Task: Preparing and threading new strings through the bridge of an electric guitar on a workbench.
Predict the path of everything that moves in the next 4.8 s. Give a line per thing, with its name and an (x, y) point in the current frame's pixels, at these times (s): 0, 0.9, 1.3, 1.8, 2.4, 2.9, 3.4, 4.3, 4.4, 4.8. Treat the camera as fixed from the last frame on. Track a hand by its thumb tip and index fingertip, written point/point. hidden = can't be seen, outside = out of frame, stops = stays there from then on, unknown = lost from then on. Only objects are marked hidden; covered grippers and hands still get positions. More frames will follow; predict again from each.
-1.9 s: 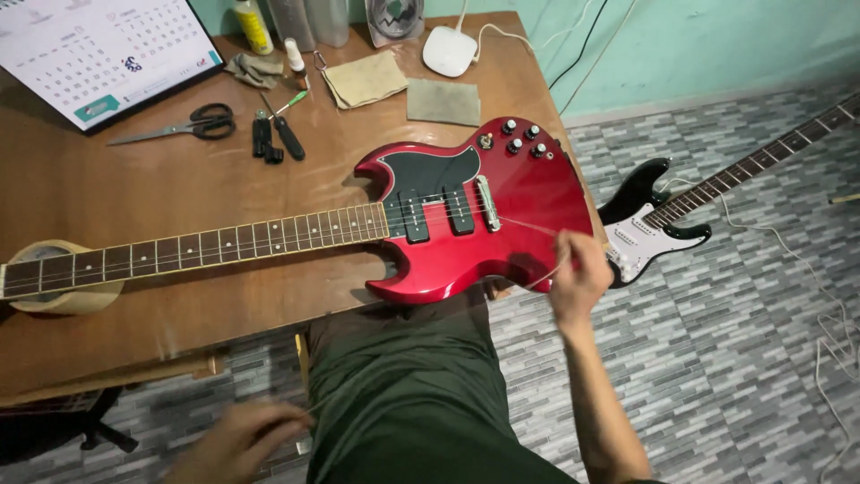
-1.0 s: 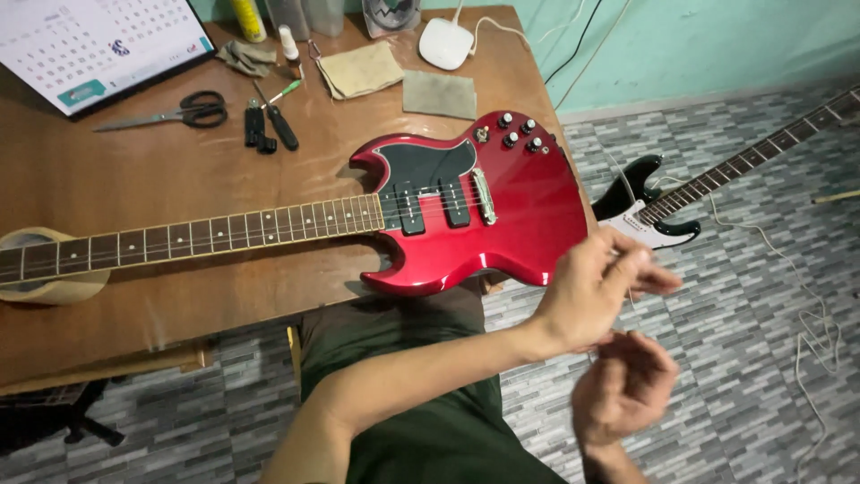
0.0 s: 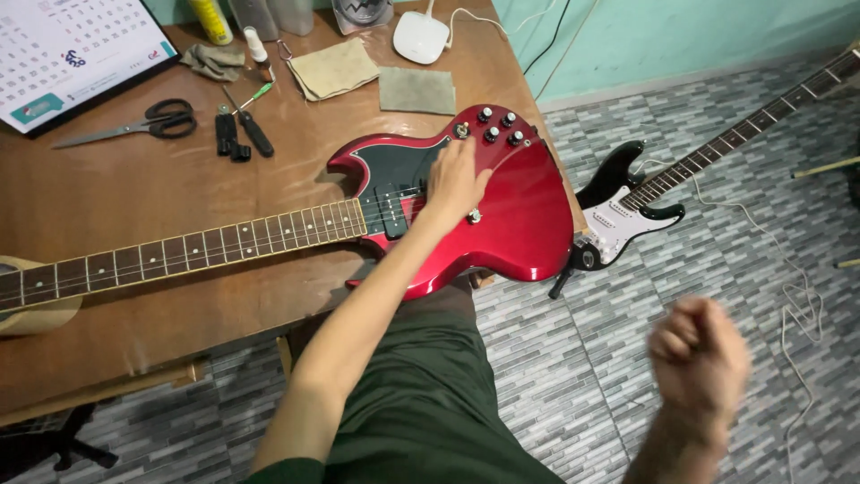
thin metal guitar string: (527, 145) (539, 257) (510, 257) (494, 257) (493, 256) (483, 241) (485, 239) (483, 246) stops
left hand: (488, 170)/(474, 142) (500, 211)/(505, 189) (463, 230)/(464, 217) (467, 223)/(466, 209) (474, 271)/(466, 247) (476, 261)/(460, 241) (476, 241)/(463, 211) (481, 252)/(463, 219) (480, 241)/(462, 212) (463, 218)/(463, 212)
right hand: (710, 305)/(682, 312) (509, 209)/(507, 201) (488, 207)/(487, 195) (493, 198)/(491, 192) (492, 202)/(493, 200) stops

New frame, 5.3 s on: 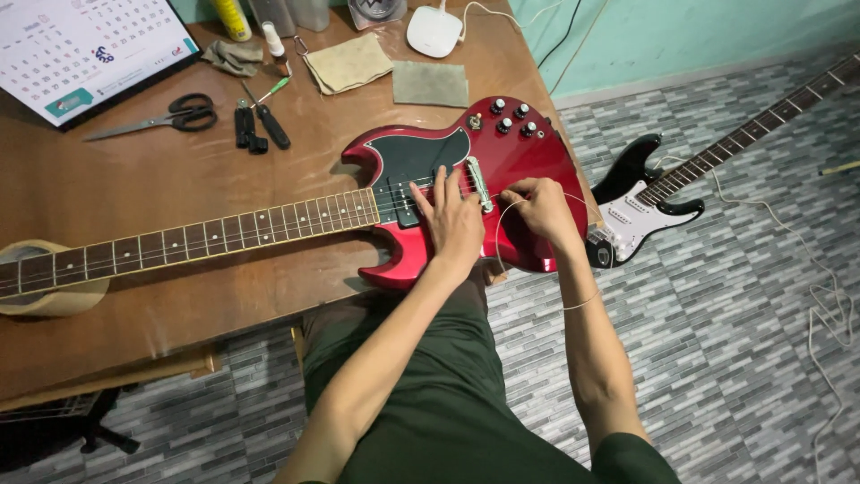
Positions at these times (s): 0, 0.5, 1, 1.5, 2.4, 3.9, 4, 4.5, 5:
thin metal guitar string: (497, 242) (505, 241) (498, 238) (530, 245) (499, 242) (509, 241) (512, 236) (511, 245) (513, 197)
left hand: (477, 210)/(477, 204) (478, 205)/(476, 203) (478, 203)/(480, 200) (475, 201)/(476, 199) (475, 206)/(476, 198) (474, 205)/(471, 200) (472, 207)/(469, 200) (473, 208)/(465, 206) (405, 206)/(400, 201)
right hand: (503, 195)/(502, 191) (501, 193)/(499, 188) (499, 194)/(496, 190) (500, 200)/(498, 195) (497, 203)/(495, 195) (492, 201)/(489, 194) (494, 200)/(490, 189) (500, 198)/(495, 192) (562, 173)/(538, 185)

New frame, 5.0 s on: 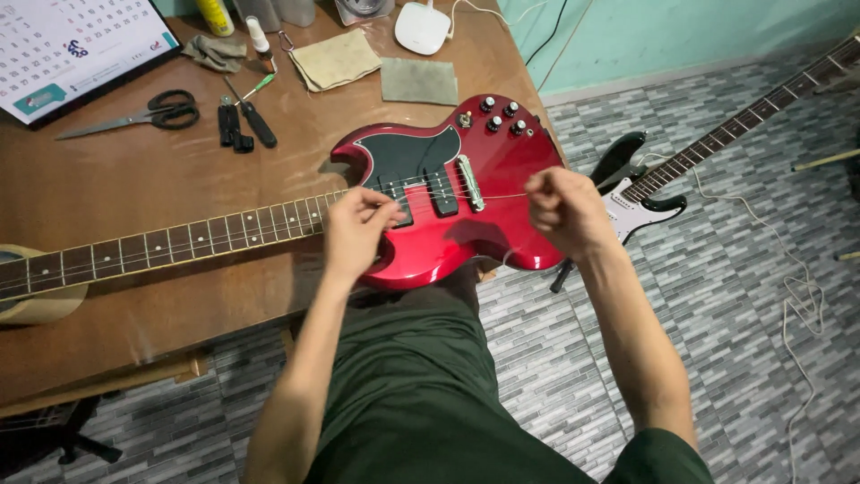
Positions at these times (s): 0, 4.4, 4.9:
thin metal guitar string: (504, 196) (344, 267) (367, 263)
right hand: (552, 172)/(528, 185) (486, 199)/(482, 196) (435, 207)/(428, 199)

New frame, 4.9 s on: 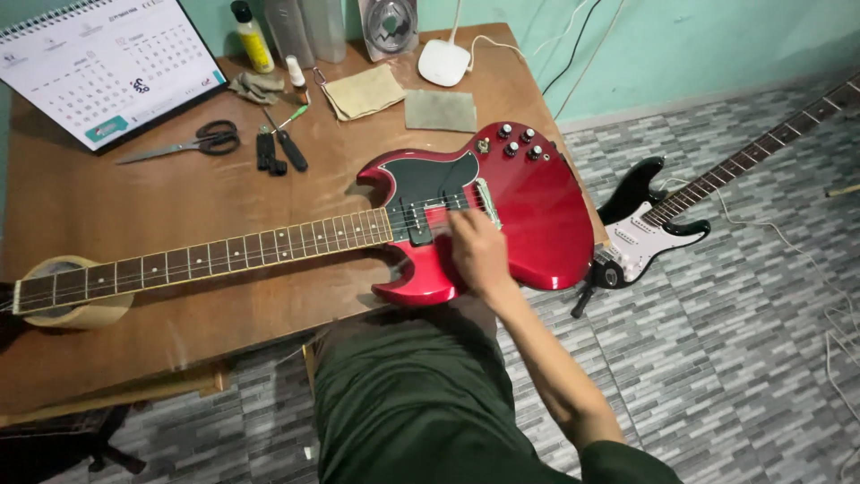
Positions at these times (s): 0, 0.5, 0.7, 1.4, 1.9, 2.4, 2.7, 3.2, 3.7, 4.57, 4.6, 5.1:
thin metal guitar string: (390, 278) (405, 389) (435, 377) (428, 306) (392, 380) (386, 424) (394, 398) (424, 393) (434, 379) (444, 366) (445, 355) (334, 251)
right hand: (457, 225)/(449, 218) (469, 414)/(483, 409) (464, 378)/(476, 388) (487, 309)/(471, 318) (461, 317)/(451, 320) (396, 411)/(395, 412) (412, 396)/(412, 385) (434, 405)/(435, 391) (456, 421)/(456, 413) (453, 366)/(460, 354) (453, 355)/(459, 345) (447, 308)/(419, 297)

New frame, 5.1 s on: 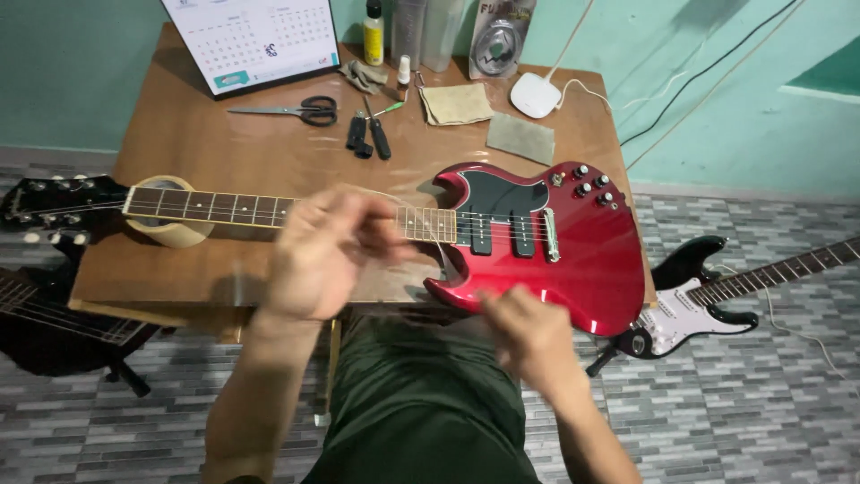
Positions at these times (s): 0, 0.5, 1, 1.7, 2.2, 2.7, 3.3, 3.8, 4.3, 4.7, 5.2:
thin metal guitar string: (423, 229) (499, 300) (458, 252) (457, 330) (460, 325) (447, 353) (452, 344) (447, 342) (451, 335) (445, 329) (451, 350)
left hand: (371, 210)/(404, 223) (460, 269)/(476, 287) (468, 327)/(460, 342) (457, 338)/(460, 309) (456, 319)/(463, 321) (455, 312)/(461, 320) (449, 332)/(469, 310) (442, 300)/(453, 305) (445, 312)/(448, 294) (433, 305)/(443, 303) (451, 318)/(459, 315)
right hand: (502, 313)/(480, 294) (507, 368)/(493, 347) (489, 330)/(472, 294) (460, 331)/(447, 303) (472, 323)/(468, 318) (470, 325)/(462, 320) (474, 317)/(468, 323) (461, 321)/(462, 320) (477, 303)/(471, 308) (471, 300)/(462, 295) (471, 312)/(460, 325)

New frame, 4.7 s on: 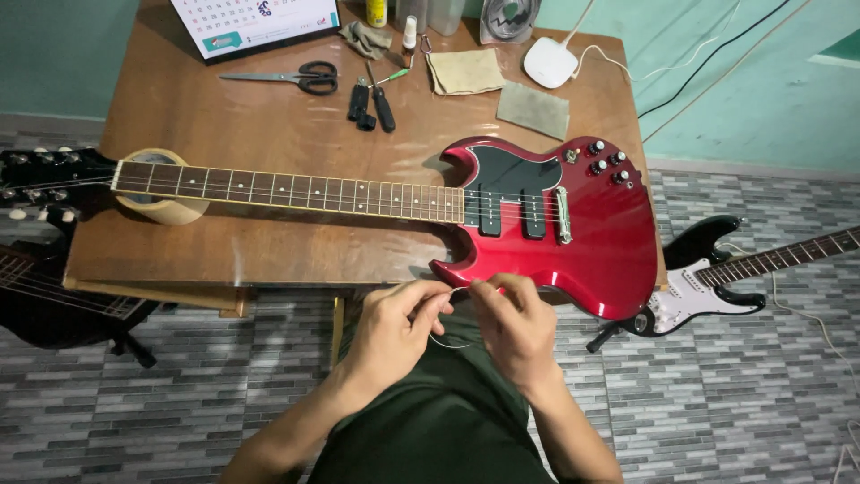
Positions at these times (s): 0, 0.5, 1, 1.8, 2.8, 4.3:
thin metal guitar string: (454, 320) (461, 343) (460, 323) (351, 221) (456, 319) (458, 336)
left hand: (443, 295)/(453, 293) (462, 311)/(470, 307) (451, 290)/(451, 283) (329, 253)/(352, 262) (446, 321)/(442, 359) (434, 274)/(461, 335)
right hand: (482, 290)/(473, 285) (481, 302)/(469, 315) (501, 303)/(487, 300) (473, 314)/(461, 298) (467, 334)/(457, 317) (488, 312)/(476, 308)

